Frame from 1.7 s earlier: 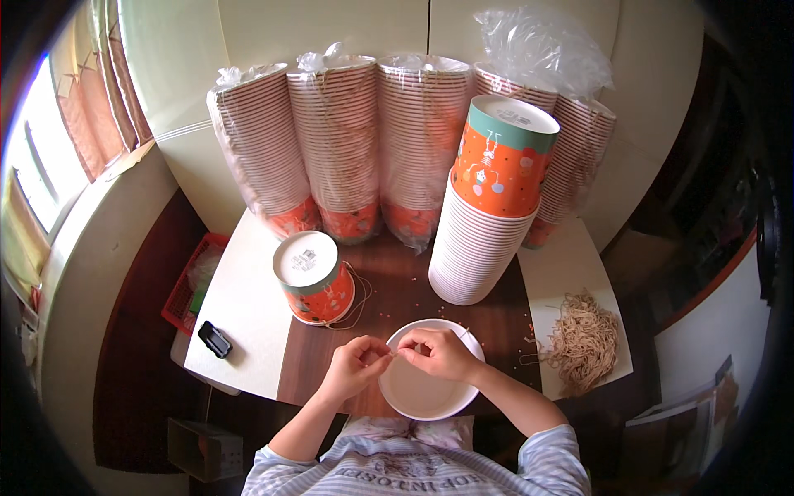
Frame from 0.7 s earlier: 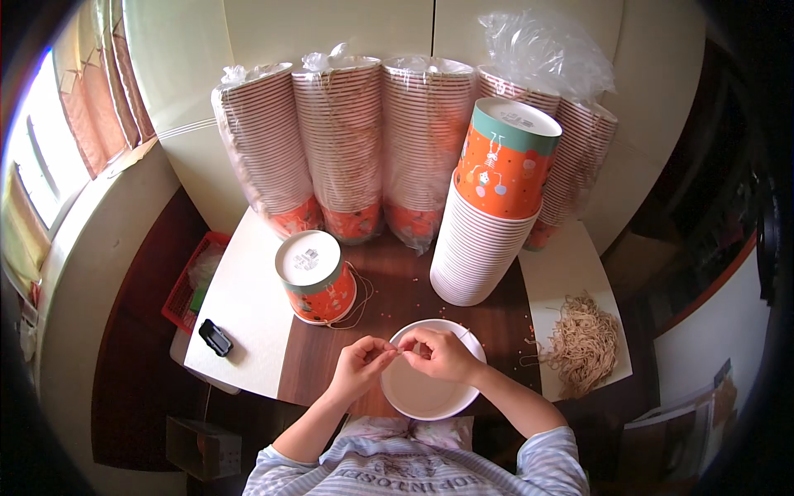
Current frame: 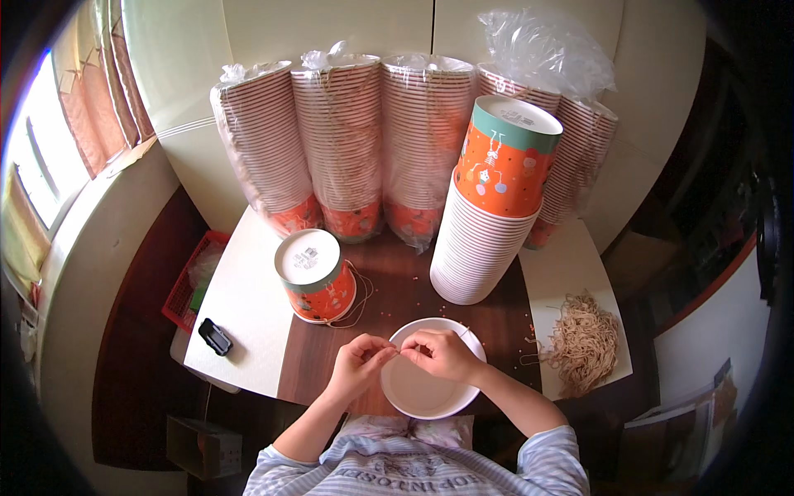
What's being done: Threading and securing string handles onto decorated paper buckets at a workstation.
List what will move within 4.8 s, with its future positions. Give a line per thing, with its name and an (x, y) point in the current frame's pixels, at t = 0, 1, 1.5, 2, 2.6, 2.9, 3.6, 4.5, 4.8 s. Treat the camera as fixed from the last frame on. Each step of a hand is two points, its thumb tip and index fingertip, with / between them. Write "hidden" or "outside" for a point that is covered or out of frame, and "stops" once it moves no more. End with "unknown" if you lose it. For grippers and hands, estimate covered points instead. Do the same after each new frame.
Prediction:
orange and teal paper bucket: (432, 370) (434, 368) (434, 344) (424, 327) (419, 332) (418, 332) (421, 330) (425, 321) (424, 322)
piece of tan string: (398, 350) (400, 359) (391, 371) (395, 388) (392, 387) (394, 381) (394, 378) (401, 374) (413, 395)
left hand: (391, 351)/(391, 349) (388, 354)/(383, 352) (377, 371)/(373, 371) (378, 382)/(383, 383) (388, 393)/(388, 394) (386, 389)/(388, 389) (387, 367)/(393, 368) (400, 362)/(393, 362) (370, 341)/(382, 317)
right hand: (405, 353)/(406, 349) (408, 367)/(411, 358) (425, 394)/(432, 389) (402, 417)/(408, 415) (390, 421)/(396, 420) (393, 428)/(399, 426) (391, 444)/(393, 438) (385, 439)/(390, 433) (426, 457)/(432, 452)

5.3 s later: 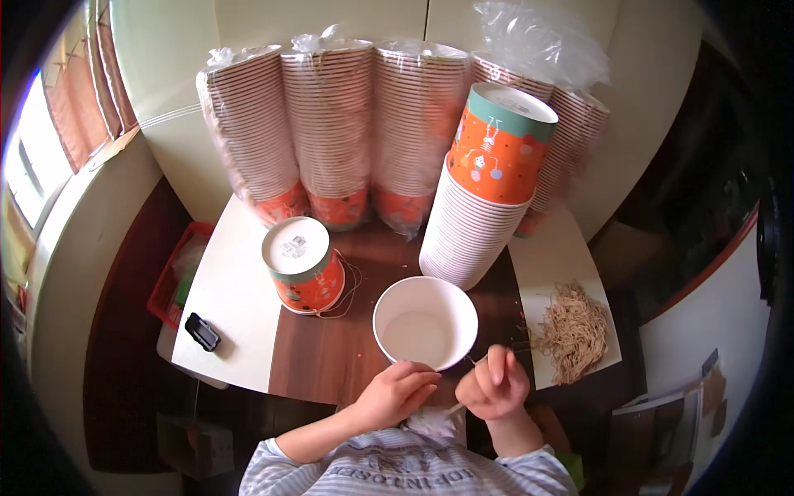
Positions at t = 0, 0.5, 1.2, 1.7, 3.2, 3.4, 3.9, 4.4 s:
orange and teal paper bucket: (424, 325) (424, 325) (424, 325) (424, 325) (423, 325) (423, 325) (423, 328) (437, 345)
piece of tan string: (452, 376) (445, 358) (438, 343) (406, 313) (391, 290) (390, 290) (390, 296) (412, 331)
left hand: (428, 389)/(436, 375) (417, 391)/(424, 391) (426, 366)/(426, 351) (389, 330)/(380, 324) (375, 296)/(382, 291) (377, 296)/(384, 289) (379, 302)/(383, 296) (363, 366)/(367, 364)
right hand: (513, 353)/(496, 383) (519, 271)/(507, 285) (501, 267)/(486, 286) (407, 313)/(404, 299) (400, 293)/(405, 291) (399, 294)/(404, 292) (394, 299)/(395, 296) (409, 345)/(398, 332)

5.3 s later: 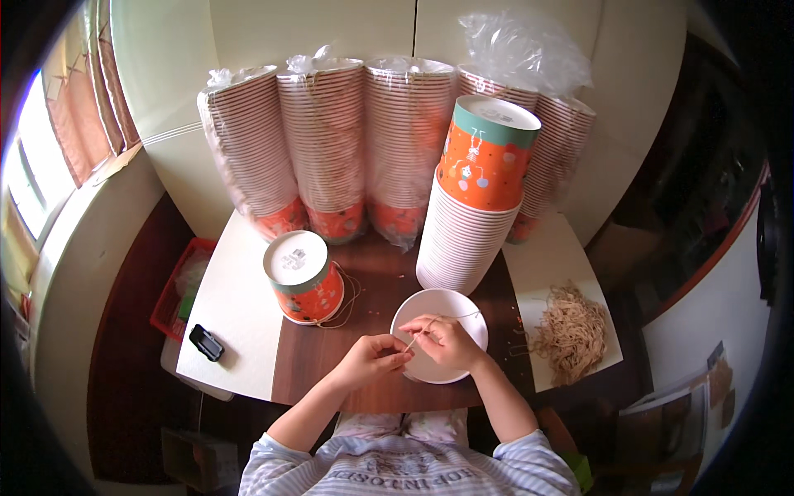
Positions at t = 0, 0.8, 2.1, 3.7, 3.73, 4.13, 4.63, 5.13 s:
piece of tan string: (414, 340) (395, 354) (395, 352) (399, 352) (399, 352) (396, 357) (398, 357) (403, 356)
left hand: (407, 356)/(409, 354) (390, 352)/(387, 345) (386, 360)/(386, 350) (390, 362)/(396, 341) (391, 363)/(396, 341) (389, 359)/(395, 338) (389, 356)/(394, 339) (396, 366)/(395, 358)
right hand: (418, 336)/(407, 328) (393, 384)/(395, 370) (400, 355)/(404, 337) (405, 357)/(402, 347) (404, 358)/(402, 348) (401, 363)/(398, 356) (404, 356)/(404, 353) (408, 350)/(411, 348)

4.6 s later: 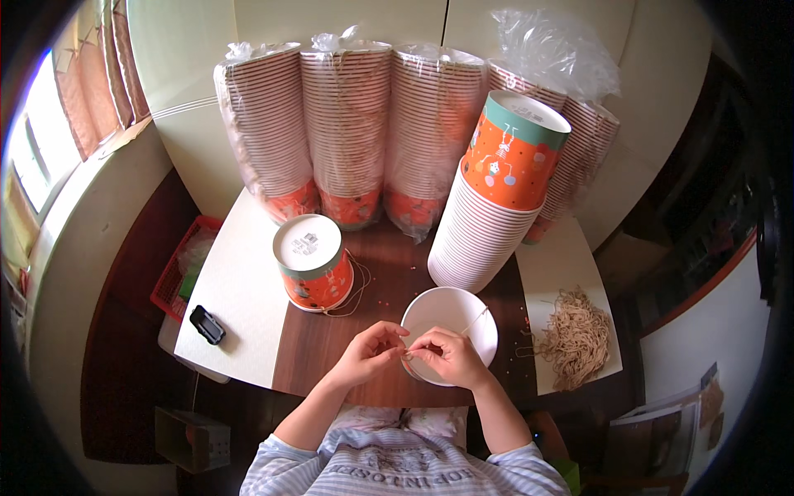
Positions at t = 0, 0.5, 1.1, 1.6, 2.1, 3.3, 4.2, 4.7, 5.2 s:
orange and teal paper bucket: (448, 335) (448, 335) (448, 335) (448, 335) (448, 335) (448, 335) (441, 338) (431, 332) (432, 331)
piece of tan string: (408, 352) (413, 351) (409, 350) (414, 352) (413, 348) (414, 351) (456, 362) (455, 357) (460, 354)
left hand: (400, 350)/(406, 332) (405, 361)/(405, 353) (393, 348)/(393, 346) (407, 355)/(404, 354) (406, 349)/(404, 347) (409, 362)/(406, 351) (390, 381)/(393, 377) (398, 382)/(402, 380) (394, 364)/(398, 369)
right hand: (415, 351)/(415, 348) (419, 345)/(422, 343) (418, 349)/(420, 348) (420, 349)/(421, 346) (419, 349)/(421, 347) (419, 352)/(423, 346) (400, 407)/(401, 398) (408, 406)/(405, 401) (406, 409)/(405, 409)

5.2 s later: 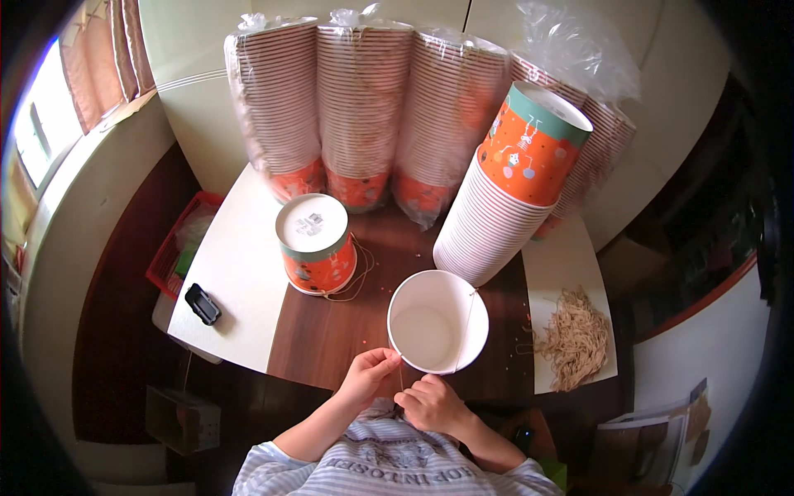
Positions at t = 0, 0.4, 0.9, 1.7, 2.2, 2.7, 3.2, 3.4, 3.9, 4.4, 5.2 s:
orange and teal paper bucket: (437, 322) (441, 319) (449, 326) (437, 318) (354, 291) (315, 212) (324, 227) (322, 234) (324, 237) (324, 238) (317, 241)
piece of tan string: (462, 347) (464, 344) (470, 350) (493, 327) (402, 295) (325, 264) (330, 278) (332, 286) (334, 289) (337, 291) (340, 291)
left hand: (394, 354)/(397, 359) (399, 354)/(402, 355) (404, 346)/(404, 349) (383, 328)/(398, 315) (288, 248)/(300, 244) (275, 218)/(282, 222) (282, 230)/(286, 233) (284, 237)/(288, 237) (285, 239)/(293, 238) (284, 242)/(291, 241) (281, 258)/(266, 244)
right hand: (404, 401)/(403, 401) (407, 395)/(406, 391) (400, 395)/(403, 392) (463, 364)/(465, 355) (414, 238)/(402, 233) (356, 217)/(350, 216) (357, 251)/(357, 244) (356, 258)/(357, 249) (355, 260)/(358, 253) (354, 259)/(358, 252) (378, 262)/(383, 245)

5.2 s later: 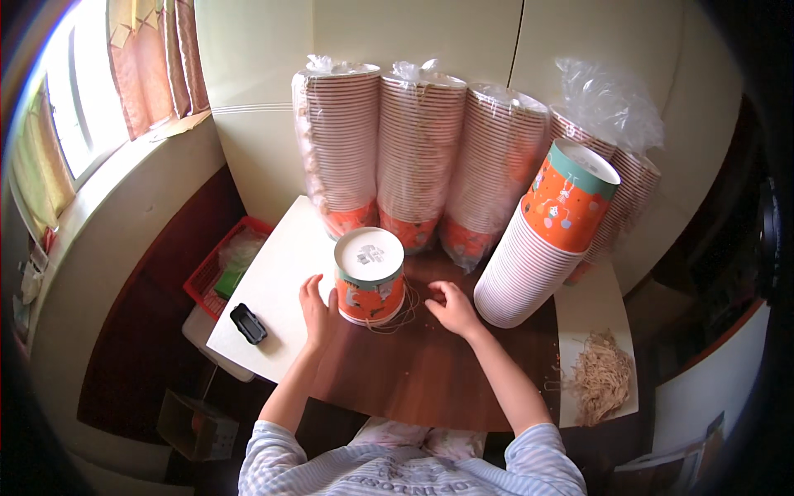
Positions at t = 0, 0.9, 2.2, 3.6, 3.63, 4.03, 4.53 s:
orange and teal paper bucket: (568, 196) (568, 196) (568, 196) (568, 196) (572, 196) (565, 193) (619, 114)
left hand: (333, 289)/(320, 275) (363, 288)/(365, 278) (363, 286)/(366, 278) (390, 299)/(387, 276) (398, 301)/(396, 279) (437, 334)/(440, 317) (440, 338)/(443, 321)
right hand: (425, 301)/(430, 285) (407, 313)/(407, 295) (399, 328)/(394, 318) (574, 200)/(591, 171) (578, 199)/(592, 171) (584, 180)/(594, 172) (670, 129)/(676, 129)

